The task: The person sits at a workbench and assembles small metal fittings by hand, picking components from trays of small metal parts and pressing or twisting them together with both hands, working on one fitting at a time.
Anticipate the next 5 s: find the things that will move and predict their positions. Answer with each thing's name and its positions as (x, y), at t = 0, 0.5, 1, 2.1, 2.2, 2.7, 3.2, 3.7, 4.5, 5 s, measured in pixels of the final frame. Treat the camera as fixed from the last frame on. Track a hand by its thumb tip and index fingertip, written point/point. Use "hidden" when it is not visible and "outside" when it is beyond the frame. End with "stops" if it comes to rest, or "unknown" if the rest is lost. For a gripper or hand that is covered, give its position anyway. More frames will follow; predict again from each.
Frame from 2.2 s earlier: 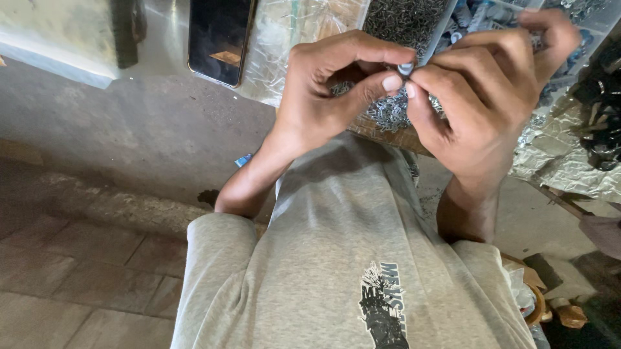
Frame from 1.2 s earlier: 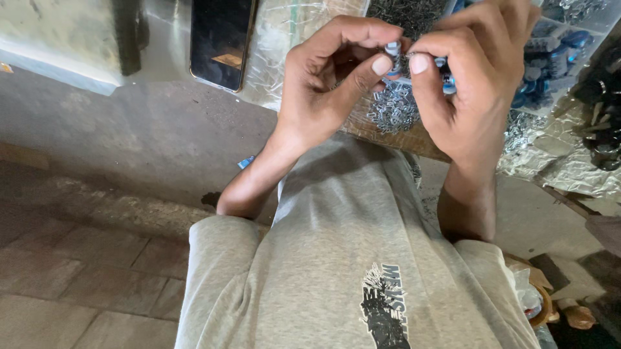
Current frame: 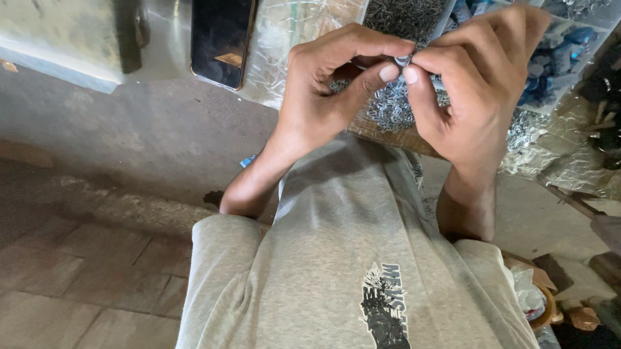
grey lock cylinder with blue cap: (402, 60) (402, 54) (402, 71) (391, 54) (387, 56) (395, 85) (405, 109) (409, 143) (419, 163) (416, 169)
left hand: (394, 70)/(402, 49) (393, 63)/(400, 44) (393, 72)/(402, 52) (382, 56)/(380, 35) (383, 58)/(380, 34) (390, 87)/(385, 69) (400, 112)/(397, 94) (402, 144)/(409, 125) (410, 169)/(423, 152) (416, 182)/(427, 167)
right hand: (409, 69)/(420, 60) (410, 55)/(422, 54) (408, 65)/(424, 64) (595, 166)/(602, 159) (580, 168)/(585, 164) (565, 163)/(557, 157) (476, 170)/(490, 156) (435, 158)/(476, 135) (430, 173)/(445, 178) (415, 182)/(433, 184)

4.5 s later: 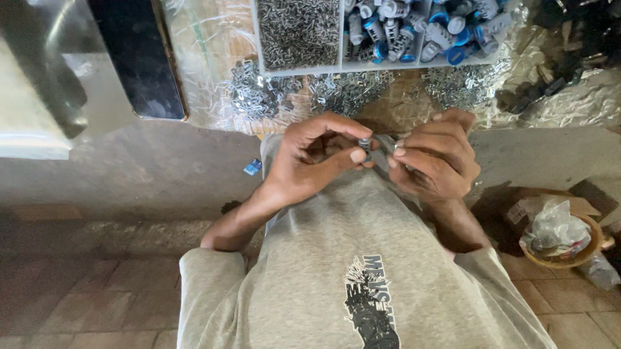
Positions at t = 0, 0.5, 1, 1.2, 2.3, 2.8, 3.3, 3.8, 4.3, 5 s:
grey lock cylinder with blue cap: (365, 147) (369, 151) (366, 150) (363, 148) (358, 148) (357, 151) (338, 145) (345, 146) (351, 149) (289, 125)
left hand: (358, 155)/(365, 135) (371, 166)/(377, 148) (365, 160)/(369, 140) (360, 158)/(366, 138) (353, 157)/(359, 134) (351, 154)/(358, 134) (336, 152)/(339, 132) (337, 154)/(342, 134) (349, 157)/(353, 139) (286, 128)/(280, 110)
right hand: (385, 151)/(398, 154) (374, 163)/(390, 163) (381, 144)/(393, 122) (380, 148)/(387, 144) (388, 137)/(398, 128) (353, 153)/(373, 165) (358, 139)/(369, 120) (354, 154)/(361, 151) (353, 165)/(366, 167) (363, 148)/(376, 118)

